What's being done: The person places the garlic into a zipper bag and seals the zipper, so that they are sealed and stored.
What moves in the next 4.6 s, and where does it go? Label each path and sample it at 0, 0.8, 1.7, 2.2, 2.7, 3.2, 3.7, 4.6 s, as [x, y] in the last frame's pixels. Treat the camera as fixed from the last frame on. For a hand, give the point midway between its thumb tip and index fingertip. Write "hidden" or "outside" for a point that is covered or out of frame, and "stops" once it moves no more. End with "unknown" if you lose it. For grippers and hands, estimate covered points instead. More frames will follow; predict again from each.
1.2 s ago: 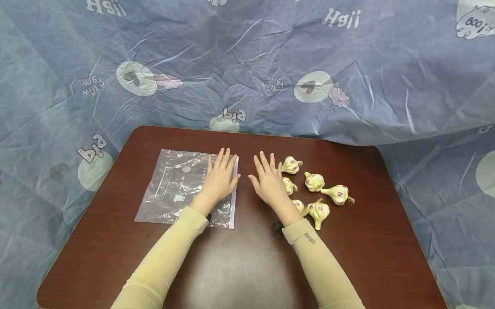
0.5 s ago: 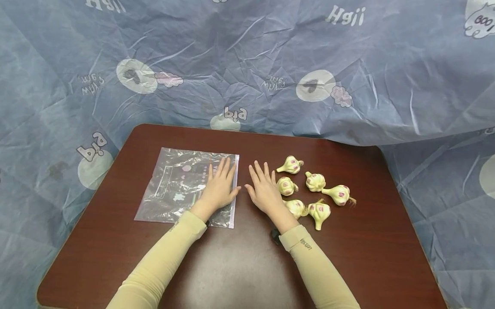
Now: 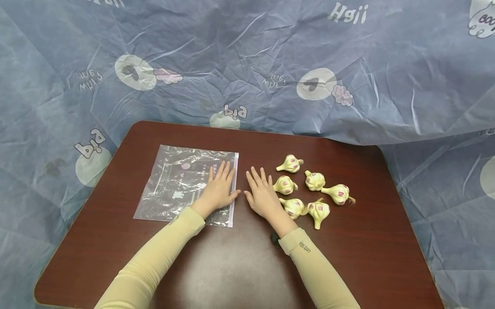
left hand: [242, 180] [240, 182] [237, 183] [235, 184] [233, 180] [219, 169] [215, 165] [219, 164]

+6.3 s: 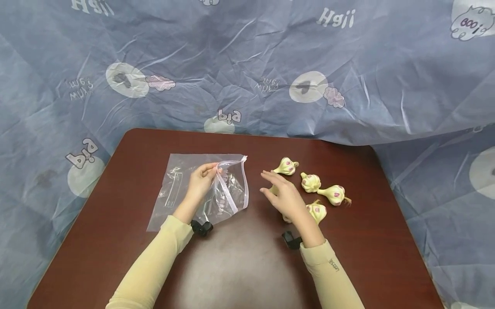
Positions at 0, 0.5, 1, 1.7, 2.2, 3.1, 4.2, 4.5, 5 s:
garlic bulb: [318, 212] [318, 212] [318, 212] [316, 215] [320, 214] [287, 186] [230, 194] [221, 205] [221, 205]
right hand: [267, 182] [309, 190] [319, 201] [321, 207] [324, 211] [291, 183] [239, 187] [241, 188] [261, 188]

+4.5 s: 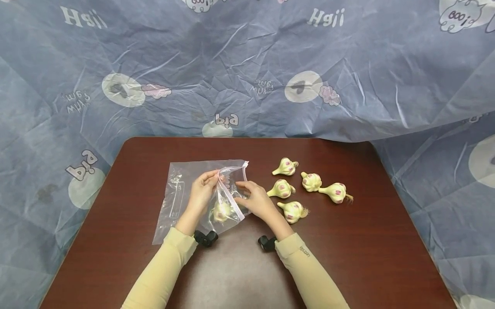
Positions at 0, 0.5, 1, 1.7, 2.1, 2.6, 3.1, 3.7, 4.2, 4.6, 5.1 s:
garlic bulb: [292, 211] [292, 211] [292, 211] [292, 211] [292, 211] [293, 210] [291, 213] [293, 208] [287, 194] [276, 184] [259, 185]
right hand: [241, 191] [261, 189] [287, 185] [301, 196] [300, 205] [297, 209] [296, 212] [299, 207] [294, 193] [283, 184] [266, 185]

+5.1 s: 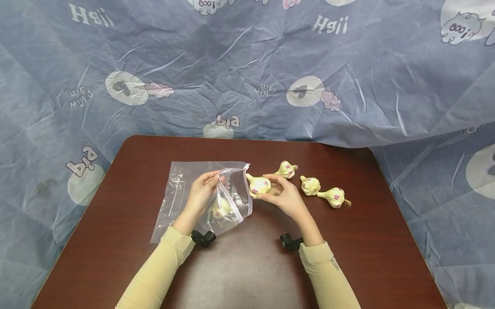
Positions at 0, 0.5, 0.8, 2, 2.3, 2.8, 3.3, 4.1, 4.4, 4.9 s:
garlic bulb: [260, 186] [247, 190] [241, 193] [232, 202] stops
garlic bulb: [277, 191] [277, 191] [277, 191] [277, 191] [277, 191] [277, 191] [281, 192] [280, 192] [279, 191] [272, 182]
right hand: [266, 187] [254, 191] [247, 193] [260, 191] [277, 184] [288, 184] [284, 188] [286, 191] [285, 190] [278, 181]

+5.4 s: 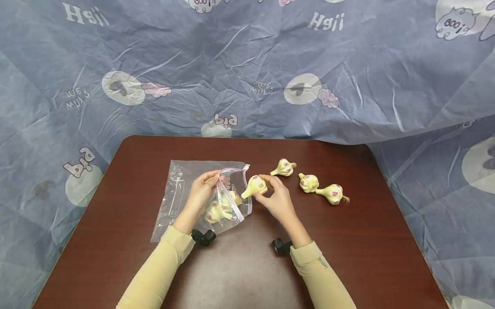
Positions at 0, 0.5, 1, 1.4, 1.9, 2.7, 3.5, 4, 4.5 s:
garlic bulb: [256, 185] [244, 197] [235, 200] stops
right hand: [262, 185] [249, 196] [240, 198] [239, 198] [257, 193] [287, 188] [332, 180] [338, 187] [341, 190]

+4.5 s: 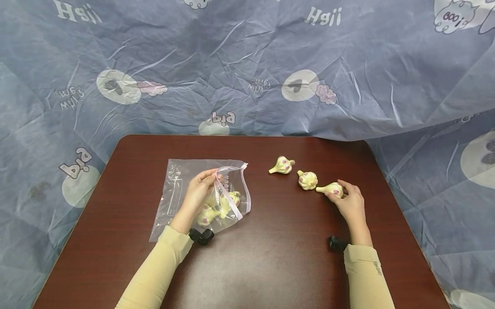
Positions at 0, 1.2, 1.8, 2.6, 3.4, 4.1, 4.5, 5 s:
garlic bulb: [333, 191] [301, 180] [263, 188] [240, 204] [231, 199] [235, 201] stops
right hand: [340, 187] [307, 179] [268, 188] [246, 202] [236, 192] [268, 183] [297, 172] [314, 171]

